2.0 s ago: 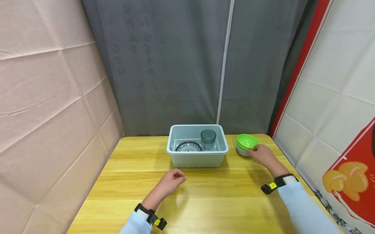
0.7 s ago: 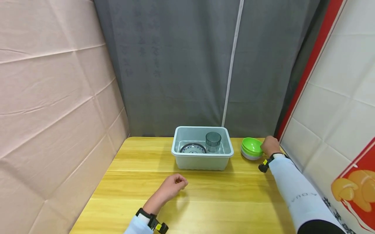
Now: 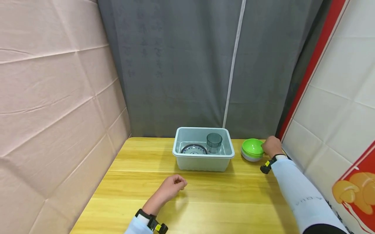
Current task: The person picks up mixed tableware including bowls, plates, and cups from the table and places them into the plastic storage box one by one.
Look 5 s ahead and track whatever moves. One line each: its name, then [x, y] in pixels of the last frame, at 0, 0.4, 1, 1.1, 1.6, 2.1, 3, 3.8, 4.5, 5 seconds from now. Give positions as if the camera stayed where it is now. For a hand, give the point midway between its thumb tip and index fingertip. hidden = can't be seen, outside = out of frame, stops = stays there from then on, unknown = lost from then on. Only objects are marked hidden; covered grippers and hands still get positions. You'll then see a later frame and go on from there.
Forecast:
green plastic bowl: [253, 146] [254, 141] [248, 148] [244, 150] [216, 161] [202, 171] [202, 170] [193, 155] [194, 133] hidden
left hand: [186, 184] [184, 182] [180, 176] [181, 175] [186, 170] [186, 168] [191, 168] [183, 151] [184, 134] unknown
right hand: [266, 148] [266, 141] [258, 147] [254, 150] [224, 159] [212, 167] [211, 168] [218, 170] [224, 175] unknown

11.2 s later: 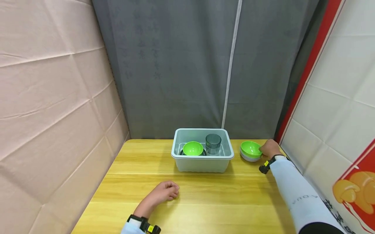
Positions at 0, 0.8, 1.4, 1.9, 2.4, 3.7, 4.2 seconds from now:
green plastic bowl: [251, 149] [252, 144] [245, 153] [218, 169] [208, 174] [192, 165] [192, 145]
left hand: [178, 190] [176, 187] [178, 178] [191, 173] [194, 172] [181, 162] [181, 143]
right hand: [265, 152] [265, 145] [256, 154] [229, 167] [218, 171] [216, 178] [218, 186]

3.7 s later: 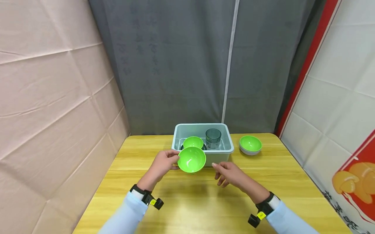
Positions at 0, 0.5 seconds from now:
green plastic bowl: [192, 160] [191, 141]
left hand: [181, 157] [180, 138]
right hand: [215, 172] [217, 180]

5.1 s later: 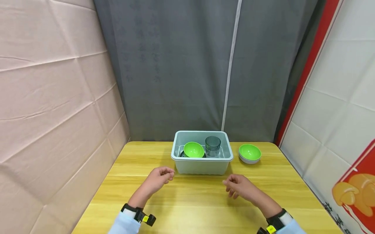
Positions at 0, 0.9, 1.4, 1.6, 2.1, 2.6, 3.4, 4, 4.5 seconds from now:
green plastic bowl: [250, 152] [250, 152] [250, 152] [250, 152] [248, 153] [249, 150] [247, 154] [217, 170] [204, 178]
left hand: [173, 175] [176, 183] [176, 185] [176, 186] [175, 187] [175, 187] [175, 178] [188, 173] [192, 175]
right hand: [225, 186] [249, 165] [263, 156] [262, 156] [262, 156] [261, 152] [259, 155] [229, 168] [215, 175]

